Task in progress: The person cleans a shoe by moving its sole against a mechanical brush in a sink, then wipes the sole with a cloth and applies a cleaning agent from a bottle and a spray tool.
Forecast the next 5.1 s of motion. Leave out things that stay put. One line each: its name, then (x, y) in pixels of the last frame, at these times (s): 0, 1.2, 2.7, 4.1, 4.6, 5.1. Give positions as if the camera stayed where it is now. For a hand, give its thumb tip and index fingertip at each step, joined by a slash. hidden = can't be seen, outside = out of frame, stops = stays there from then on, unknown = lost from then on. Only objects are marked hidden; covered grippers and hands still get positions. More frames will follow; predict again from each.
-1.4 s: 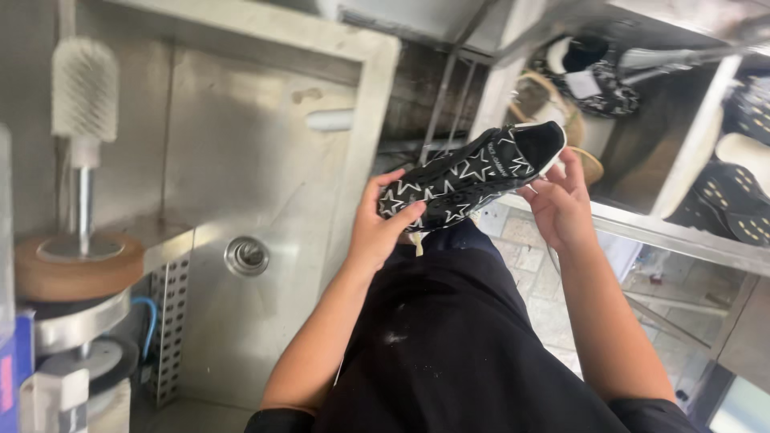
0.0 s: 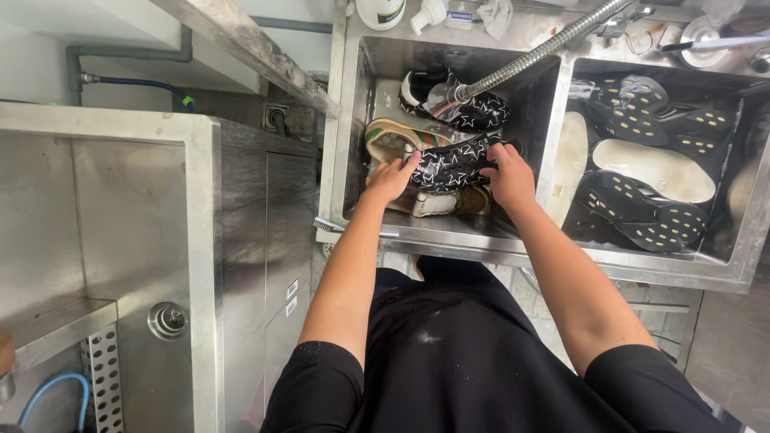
flexible metal faucet with spray head: (448, 96) (448, 96) (627, 181) (669, 154) stops
black sneaker with white stripes and dotted sole: (638, 213) (638, 213) (653, 192) (695, 173) stops
left hand: (416, 156)/(403, 168) (400, 221)/(399, 213) (637, 194)/(652, 171) (592, 196)/(585, 192) (540, 211)/(538, 206) (602, 183)/(603, 170)
right hand: (483, 172)/(492, 158) (534, 257)/(541, 247) (611, 214)/(613, 206) outside unknown

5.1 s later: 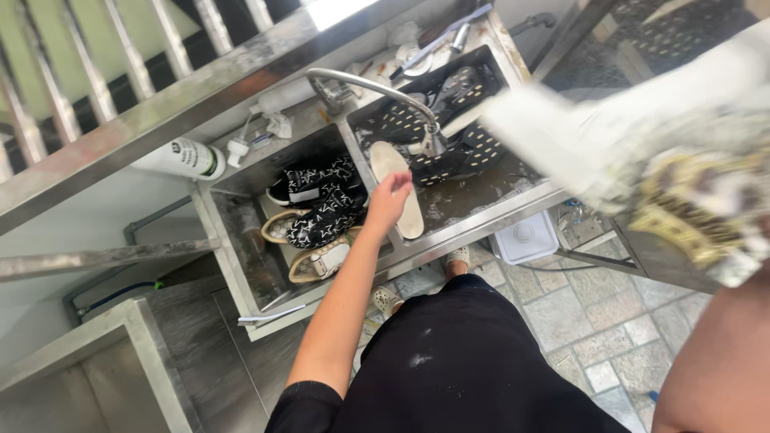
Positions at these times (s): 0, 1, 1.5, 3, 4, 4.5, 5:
white sneaker with gold embroidery: hidden (430, 175) (435, 177) (488, 157) (466, 165) (460, 168) (473, 164)
flexible metal faucet with spray head: (433, 141) (395, 193) (399, 191) hidden hidden hidden hidden
left hand: (409, 186)/(407, 177) (391, 207)/(382, 181) (398, 217)/(382, 183) (452, 156)/(435, 128) (441, 153)/(420, 140) (436, 154)/(416, 134) (440, 170)/(404, 135)

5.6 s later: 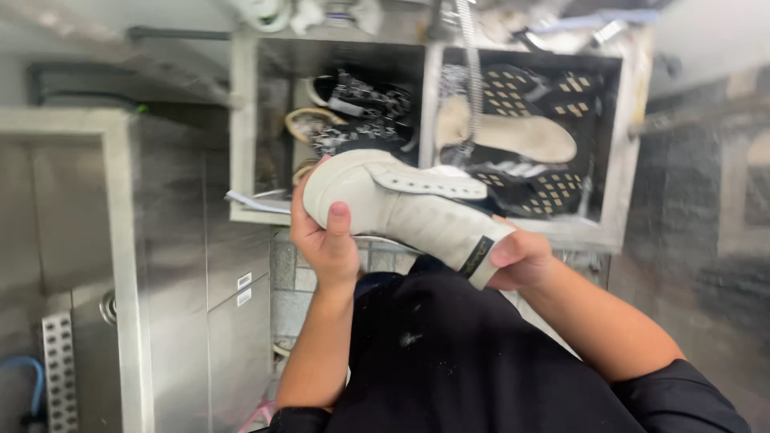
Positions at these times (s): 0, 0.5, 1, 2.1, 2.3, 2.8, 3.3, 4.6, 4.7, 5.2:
white sneaker with gold embroidery: (403, 214) (109, 387) outside outside outside outside (81, 431) (113, 392) (106, 382) (66, 367)
small white plastic bottle: hidden (184, 168) (184, 168) (184, 168) (184, 168) (184, 168) (184, 168) (171, 171) (188, 165) (122, 202)
left hand: (344, 204)/(323, 166) (110, 405)/(78, 384) outside outside/(95, 412) outside/(93, 405) (93, 422)/(104, 399) (85, 424)/(105, 392) (68, 421)/(114, 389) (62, 415)/(109, 378) (24, 403)/(65, 354)
right hand: (501, 255)/(433, 215) (170, 405)/(128, 376) outside outside outside outside outside (170, 190)/(152, 160) (185, 183)/(167, 156) (107, 213)/(103, 198)

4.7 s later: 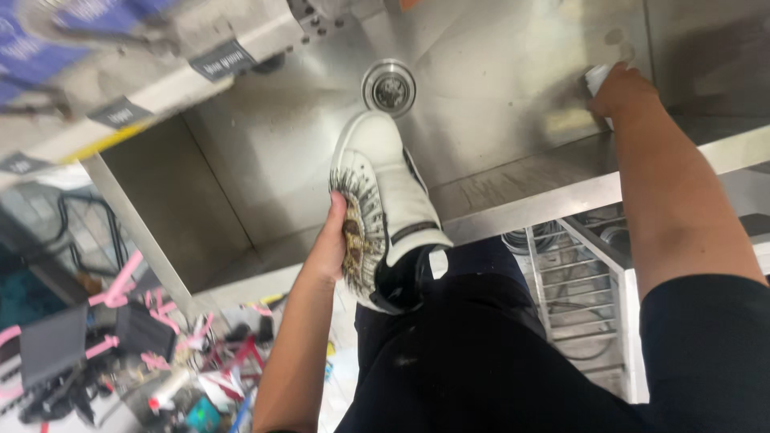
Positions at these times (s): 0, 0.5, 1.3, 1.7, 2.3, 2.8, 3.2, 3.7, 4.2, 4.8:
white sneaker with gold embroidery: (385, 214) (434, 214) (710, 399) outside outside outside outside outside (688, 428) (673, 409)
small white plastic bottle: (600, 84) (578, 65) outside outside outside outside outside outside (709, 425) outside
black insole: hidden (451, 273) outside outside outside outside hidden hidden hidden hidden
left hand: (331, 194)/(372, 194) (373, 193)/(432, 183) (678, 349)/(686, 360) outside outside outside outside outside outside (658, 432)/(674, 424)
right hand: (588, 105)/(623, 64) (578, 73)/(596, 51) outside outside outside outside outside (690, 432)/(707, 426) (703, 426)/(717, 421) outside

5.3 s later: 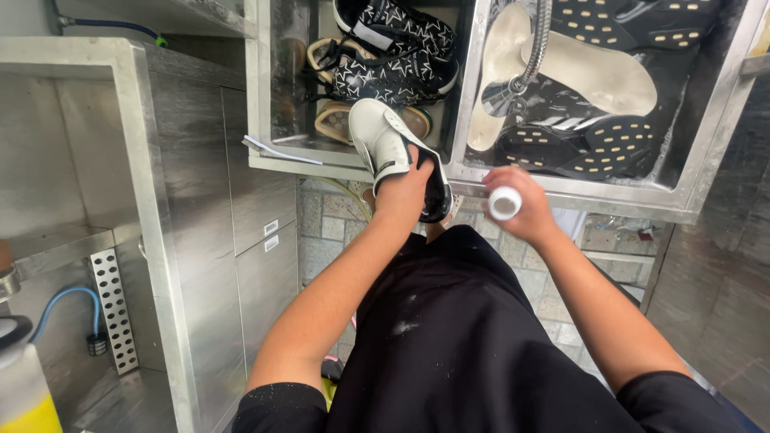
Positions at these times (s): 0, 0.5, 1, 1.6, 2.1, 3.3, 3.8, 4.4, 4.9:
white sneaker with gold embroidery: (397, 156) (398, 154) (396, 151) (392, 157) (414, 174) (424, 176) (413, 166) (185, 296) (100, 375)
small white plastic bottle: (505, 201) (464, 225) (470, 220) (473, 223) (471, 220) (512, 218) (508, 216) (211, 380) outside
black insole: hidden hidden (428, 187) (428, 175) (396, 104) (341, 94) (341, 94) (341, 94) hidden
left hand: (390, 193)/(408, 169) (420, 204)/(425, 166) (427, 182)/(418, 170) (457, 158)/(411, 159) (380, 81)/(390, 97) (387, 136)/(375, 120) (365, 144)/(351, 124) (181, 316)/(193, 272) (84, 397)/(99, 362)
right hand: (481, 206)/(489, 189) (452, 233)/(455, 219) (457, 227)/(461, 212) (459, 232)/(464, 215) (463, 239)/(460, 221) (500, 233)/(504, 217) (497, 231)/(496, 216) (270, 344)/(253, 337) (123, 408)/(101, 406)

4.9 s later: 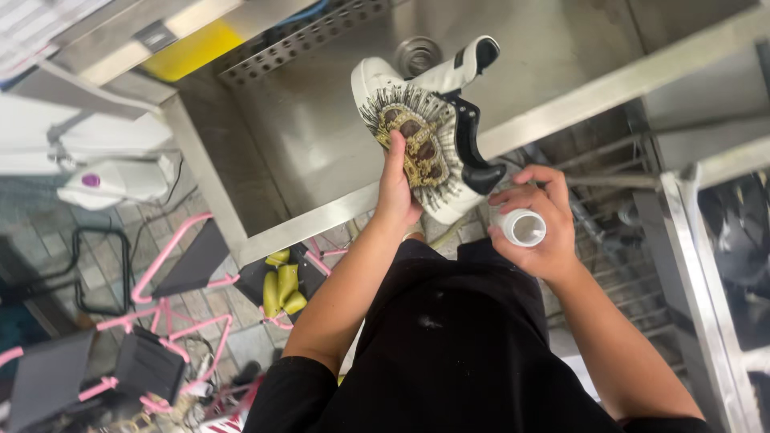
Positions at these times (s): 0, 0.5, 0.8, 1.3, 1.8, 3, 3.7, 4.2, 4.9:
white sneaker with gold embroidery: (423, 138) (341, 100) (309, 89) (284, 94) (267, 82) (281, 93) (264, 104) (275, 111) (297, 120)
small white plastic bottle: (520, 225) (397, 130) (360, 93) (300, 75) (278, 127) (404, 112) (404, 104) stops
left hand: (393, 135)/(424, 122) (326, 89)/(309, 116) (340, 95)/(280, 111) (308, 133)/(253, 95) (287, 116)/(234, 80) (301, 129)/(257, 108) (271, 97)/(264, 116) (227, 72)/(243, 69) (244, 90)/(260, 86)
right hand: (490, 229)/(502, 210) (393, 150)/(395, 118) (357, 119)/(360, 85) (308, 99)/(308, 53) (291, 141)/(288, 109) (417, 126)/(404, 109) (271, 148)/(296, 92) (227, 89)/(256, 70) (255, 100)/(281, 79)

